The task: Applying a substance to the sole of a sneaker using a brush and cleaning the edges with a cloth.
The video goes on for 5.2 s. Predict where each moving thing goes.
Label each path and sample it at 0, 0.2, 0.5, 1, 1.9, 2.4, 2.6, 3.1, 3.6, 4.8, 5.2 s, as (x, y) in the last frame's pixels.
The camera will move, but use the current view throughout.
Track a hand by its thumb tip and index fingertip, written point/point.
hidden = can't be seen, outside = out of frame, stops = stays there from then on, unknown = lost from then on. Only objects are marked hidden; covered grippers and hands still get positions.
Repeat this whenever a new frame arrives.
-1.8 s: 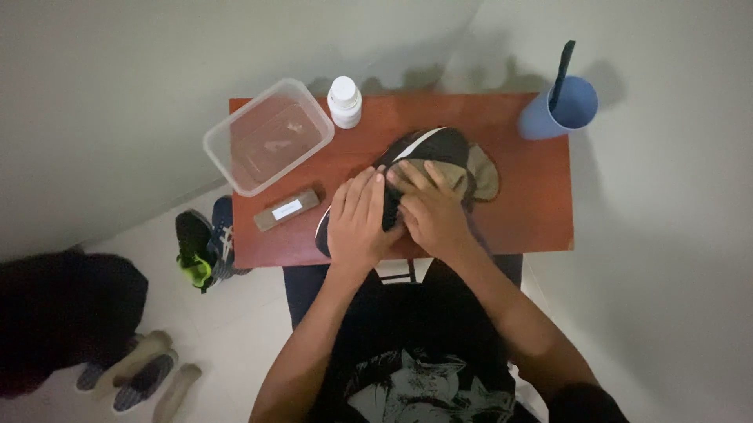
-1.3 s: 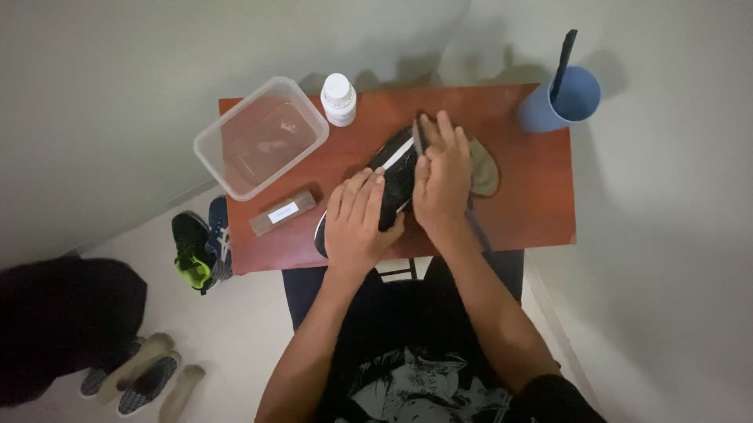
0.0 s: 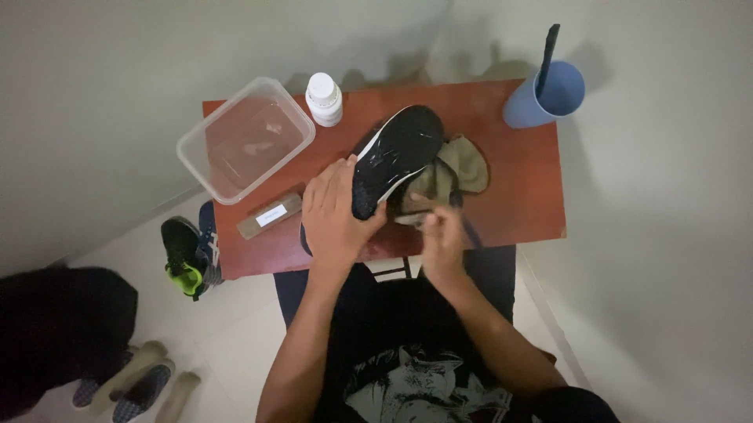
black sneaker with white trim: (376, 172) (377, 172) (380, 173) (385, 175) (379, 182) (378, 179) (375, 183) (373, 189) stops
beige cloth with dark edging: (445, 179) (466, 185) (546, 179) (495, 168) (510, 175) stops
wooden brush with white label: (271, 215) (271, 215) (271, 215) (271, 215) (271, 215) (268, 219) (273, 217) (238, 133) (254, 136) stops
left hand: (381, 195)/(352, 156) (381, 196)/(357, 159) (383, 197)/(362, 164) (386, 200)/(368, 170) (366, 243)/(351, 217) (365, 239)/(349, 228) (369, 237)/(355, 228) (360, 242)/(344, 223) stops
right hand: (427, 219)/(434, 212) (501, 200)/(519, 196) (578, 174)/(622, 178) (475, 178)/(506, 147) (434, 178)/(442, 162) (279, 235)/(263, 210) (281, 223)/(272, 208) (244, 145)/(223, 131) (263, 147)/(245, 133) (271, 148)/(259, 134) (272, 150)/(260, 138)

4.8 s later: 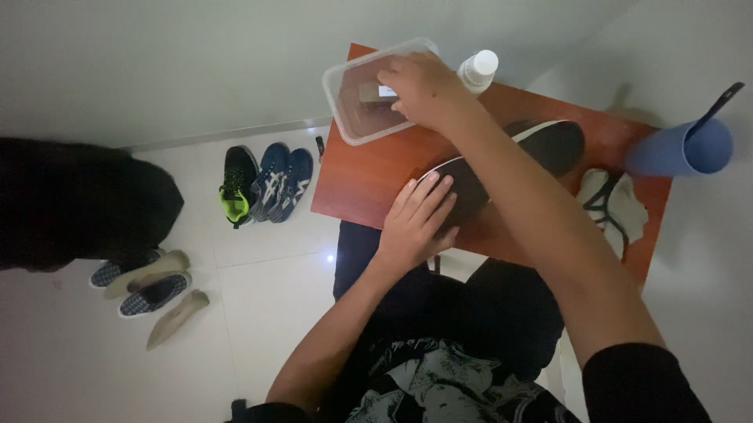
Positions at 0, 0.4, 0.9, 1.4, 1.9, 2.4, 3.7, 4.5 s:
wooden brush with white label: (387, 90) (386, 94) (386, 93) (386, 91) (398, 72) (394, 78) (505, 167) (518, 184)
left hand: (457, 223)/(455, 197) (457, 223)/(456, 195) (456, 221)/(456, 197) (458, 222)/(456, 196) (456, 219)/(456, 194) (456, 219)/(454, 192) (471, 200)/(464, 166) (476, 215)/(469, 166)
right hand: (397, 106)/(394, 89) (397, 108)/(393, 93) (394, 108)/(384, 87) (394, 105)/(389, 89) (406, 89)/(392, 62) (402, 94)/(395, 73) (493, 177)/(519, 161) (504, 196)/(530, 178)

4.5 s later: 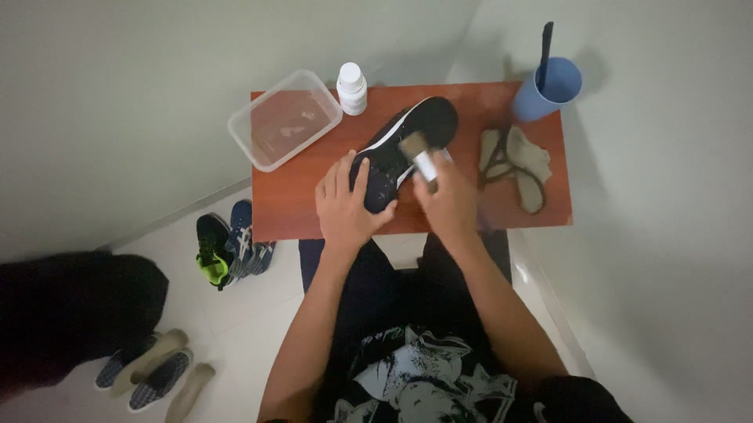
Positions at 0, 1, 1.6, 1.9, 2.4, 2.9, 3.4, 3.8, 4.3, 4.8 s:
wooden brush with white label: (422, 162) (414, 172) (403, 173) (417, 183) (438, 171) (412, 186) (420, 169) (399, 166) (410, 171) (431, 177)
left hand: (395, 199)/(369, 159) (396, 203)/(372, 168) (397, 202)/(376, 173) (399, 204)/(376, 173) (397, 204)/(375, 172) (398, 204)/(374, 172) (397, 203)/(376, 174) stops
right hand: (413, 176)/(431, 154) (405, 186)/(418, 158) (390, 188)/(409, 162) (402, 197)/(419, 176) (425, 180)/(446, 161) (398, 199)/(418, 173) (410, 183)/(432, 162) (389, 181)/(408, 151) (397, 187)/(417, 161) (417, 186)/(439, 167)

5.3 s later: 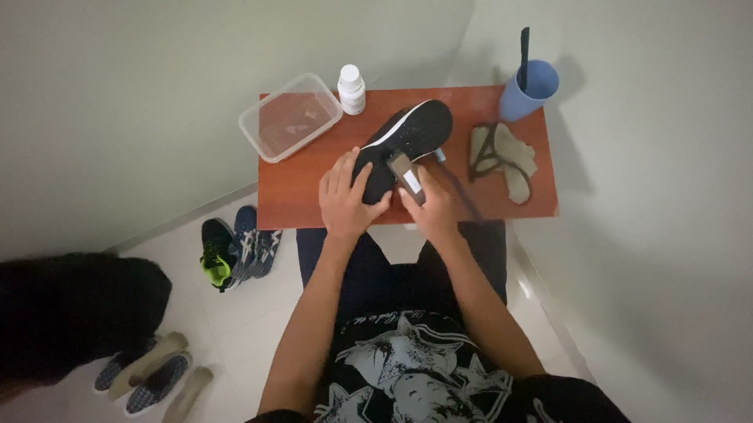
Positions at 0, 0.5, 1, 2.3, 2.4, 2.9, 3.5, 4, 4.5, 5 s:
wooden brush with white label: (409, 180) (415, 166) (415, 148) (405, 179) (412, 189) (391, 142) (400, 133) (423, 170) (405, 149) (412, 160)
left hand: (390, 187)/(371, 163) (390, 187)/(372, 164) (390, 188)/(372, 166) (388, 182)/(370, 149) (388, 184)/(369, 148) (384, 186)/(372, 147) stops
right hand: (397, 193)/(414, 171) (405, 179)/(427, 159) (400, 159)/(424, 137) (397, 186)/(410, 168) (402, 198)/(415, 181) (382, 152)/(398, 131) (389, 141)/(407, 124) (415, 176)/(428, 169) (395, 158)/(411, 143) (402, 171)/(422, 150)

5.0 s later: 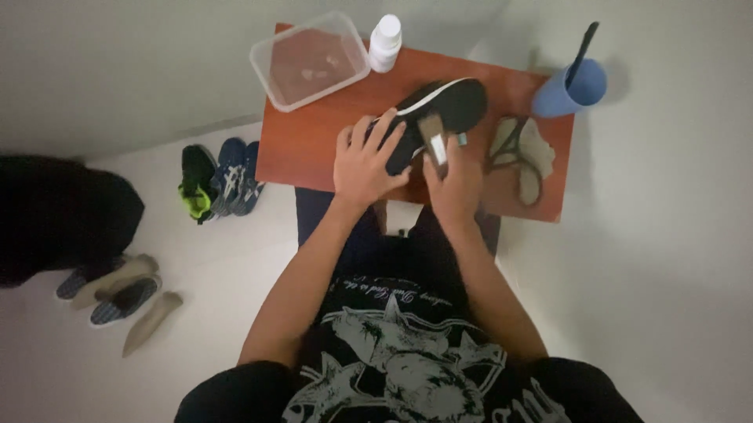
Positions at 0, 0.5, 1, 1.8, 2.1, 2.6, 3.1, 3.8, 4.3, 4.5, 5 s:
wooden brush with white label: (437, 146) (442, 110) (421, 126) (446, 132) (431, 141) (449, 136) (424, 142) (422, 132) (436, 127) (413, 134) (435, 111)
left hand: (407, 162)/(405, 123) (407, 159)/(399, 125) (407, 159)/(394, 122) (412, 155)/(393, 123) (412, 153)/(394, 124) (410, 155)/(395, 125) (408, 158)/(395, 128) stops
right hand: (424, 156)/(449, 138) (432, 120)/(457, 99) (411, 136)/(430, 117) (436, 141)/(455, 123) (419, 150)/(441, 129) (440, 147)/(462, 128) (410, 154)/(433, 133) (406, 142)/(431, 122) (422, 138)/(450, 119) (401, 146)/(424, 122) (425, 122)/(449, 104)

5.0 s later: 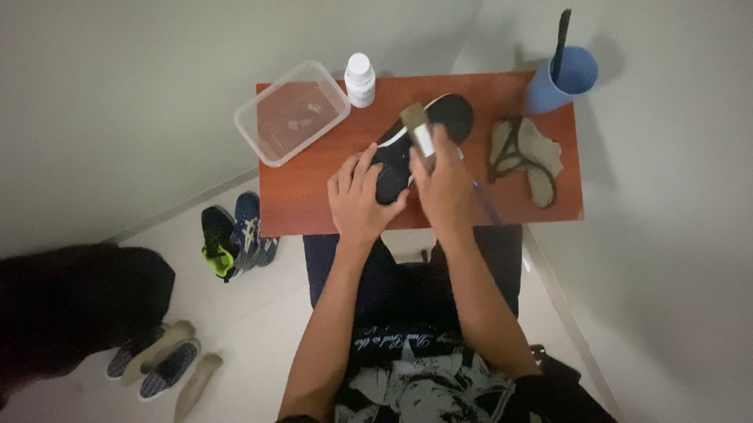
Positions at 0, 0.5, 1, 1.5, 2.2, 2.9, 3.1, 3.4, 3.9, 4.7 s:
wooden brush with white label: (421, 137) (414, 172) (441, 160) (417, 174) (412, 154) (434, 162) (413, 177) (417, 174) (424, 142) (404, 158)
right hand: (413, 150)/(435, 127) (402, 186)/(419, 163) (431, 170)/(457, 149) (404, 189)/(421, 161) (402, 168)/(417, 141) (425, 173)/(445, 152) (400, 191)/(417, 165) (405, 187)/(422, 165) (413, 156)/(434, 130) (394, 174)/(408, 144)

